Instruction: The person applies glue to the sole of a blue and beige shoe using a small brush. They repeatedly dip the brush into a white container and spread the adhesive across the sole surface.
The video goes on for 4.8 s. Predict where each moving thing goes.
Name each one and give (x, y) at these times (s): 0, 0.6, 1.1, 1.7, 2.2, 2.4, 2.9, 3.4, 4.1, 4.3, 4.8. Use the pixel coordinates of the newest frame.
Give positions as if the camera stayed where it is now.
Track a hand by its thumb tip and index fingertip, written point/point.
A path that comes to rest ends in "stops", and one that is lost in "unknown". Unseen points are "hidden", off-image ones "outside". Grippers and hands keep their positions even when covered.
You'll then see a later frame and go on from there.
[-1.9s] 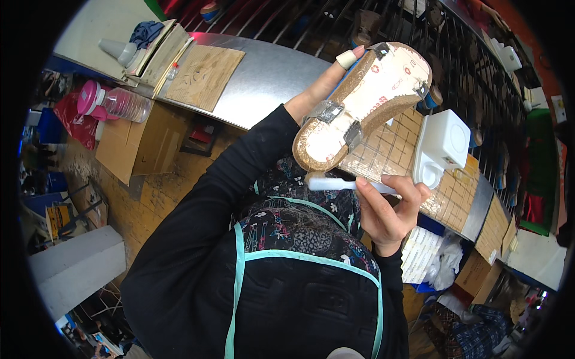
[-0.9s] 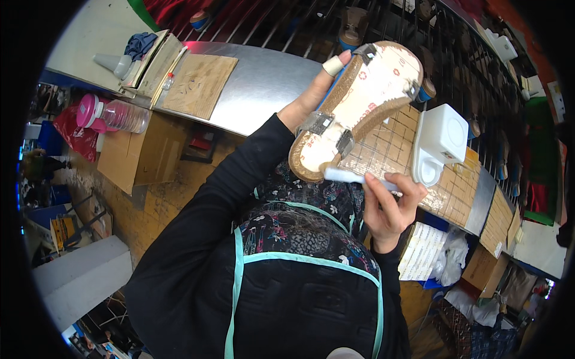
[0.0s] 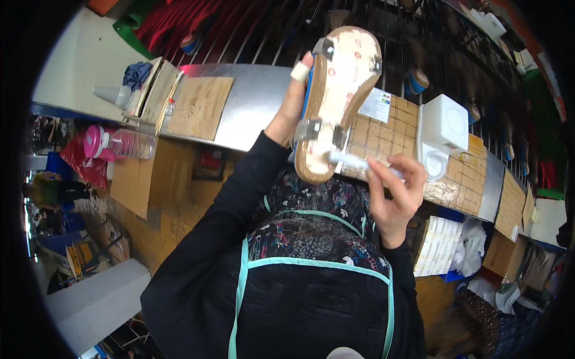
blue and beige sandal: (338, 101) (316, 108) (264, 46) (255, 24) (241, 24) stops
blue and beige sandal: (339, 18) (339, 18) (339, 18) (339, 18) (329, 32) (340, 45) (348, 130) (337, 136) (290, 100) (328, 125) (385, 133)
small white glue brush: (361, 163) (352, 113) (366, 130) (365, 93) (369, 49) (370, 35) (383, 132) (445, 179) (433, 178) (431, 178) (403, 144)
left hand: (306, 52)/(344, 62) (282, 73)/(320, 79) (239, 41)/(275, 43) (226, 39)/(236, 46) (320, 67)/(300, 55) (319, 66)/(298, 56) (330, 160)/(346, 129) (296, 162)/(313, 65) (300, 107)/(266, 75) (280, 94)/(337, 110) (367, 143)/(356, 114)
right hand: (365, 171)/(370, 158) (359, 126)/(362, 110) (371, 129)/(360, 127) (363, 94)/(356, 104) (324, 44)/(342, 39) (352, 40)/(361, 41) (359, 156)/(375, 152) (444, 186)/(444, 187) (439, 183)/(433, 187) (434, 183)/(429, 185) (402, 154)/(411, 140)

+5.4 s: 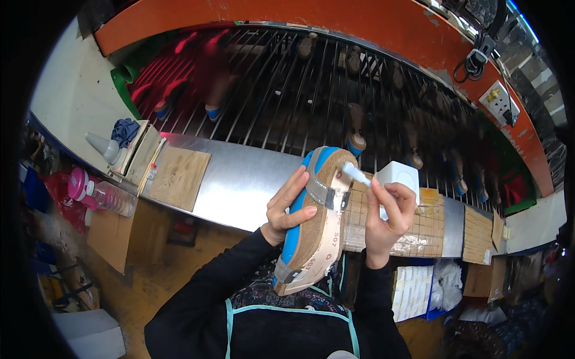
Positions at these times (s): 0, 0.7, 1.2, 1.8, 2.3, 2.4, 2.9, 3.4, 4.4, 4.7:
blue and beige sandal: (314, 220) (321, 216) (324, 215) (310, 209) (312, 205) (313, 204) (319, 206) (317, 199) (305, 189) (305, 190)
small white glue brush: (367, 180) (359, 196) (367, 194) (348, 198) (345, 216) (344, 221) (352, 212) (343, 232) (336, 230) (336, 217)
left hand: (320, 216)/(314, 207) (323, 211)/(318, 201) (329, 207)/(321, 195) (317, 203)/(309, 193) (318, 198)/(311, 187) (319, 196)/(312, 186) (324, 197)/(318, 186) (323, 188)/(315, 172) (309, 182)/(300, 159) (306, 181)/(302, 162)
right hand: (366, 189)/(374, 178) (362, 205)/(367, 193) (368, 205)/(371, 195) (354, 210)/(358, 197) (346, 225)/(350, 214) (347, 227)/(351, 216) (354, 221)/(360, 209) (340, 236)/(349, 228) (339, 238)/(342, 227) (340, 225)/(343, 214)

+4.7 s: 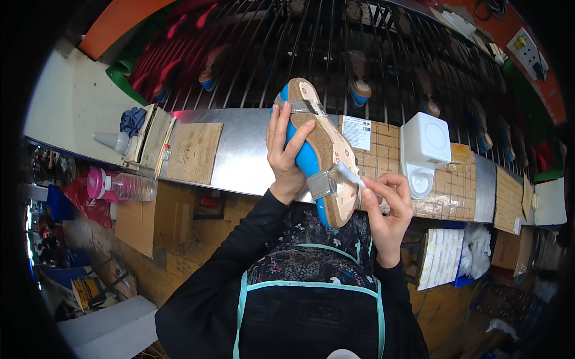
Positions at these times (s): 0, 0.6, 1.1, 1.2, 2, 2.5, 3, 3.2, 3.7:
blue and beige sandal: (318, 153) (316, 143) (323, 136) (326, 134) (324, 143) (320, 160) (306, 158) (299, 154) (273, 173)
small white glue brush: (358, 180) (362, 189) (369, 195) (366, 205) (359, 208) (365, 205) (413, 197) (433, 196) (427, 197)
left hand: (322, 142)/(314, 122) (319, 132)/(309, 111) (324, 127)/(306, 101) (325, 124)/(307, 99) (340, 137)/(324, 97) (319, 147)/(335, 109) (311, 158)/(322, 124) (232, 150)/(277, 113) (263, 150)/(296, 137)
right hand: (363, 190)/(365, 178) (367, 198)/(370, 187) (368, 202)/(375, 192) (367, 206)/(375, 198) (370, 206)/(369, 202) (369, 208)/(368, 204) (414, 208)/(420, 200) (436, 204)/(438, 201) (433, 203)/(433, 203)

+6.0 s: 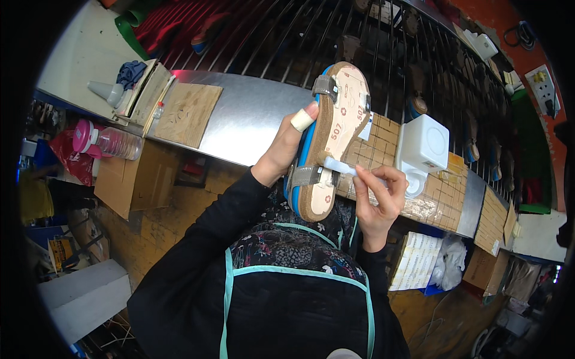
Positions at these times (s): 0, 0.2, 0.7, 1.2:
blue and beige sandal: (331, 141) (328, 131) (331, 131) (299, 112)
small white glue brush: (352, 171) (348, 176) (369, 125) (340, 171)
left hand: (310, 104)/(335, 117) (309, 91)/(334, 104) (304, 88)/(335, 97) (272, 89)/(298, 92)
right hand: (352, 181)/(358, 169) (348, 182)/(354, 171) (371, 145)/(379, 131) (343, 185)/(348, 172)

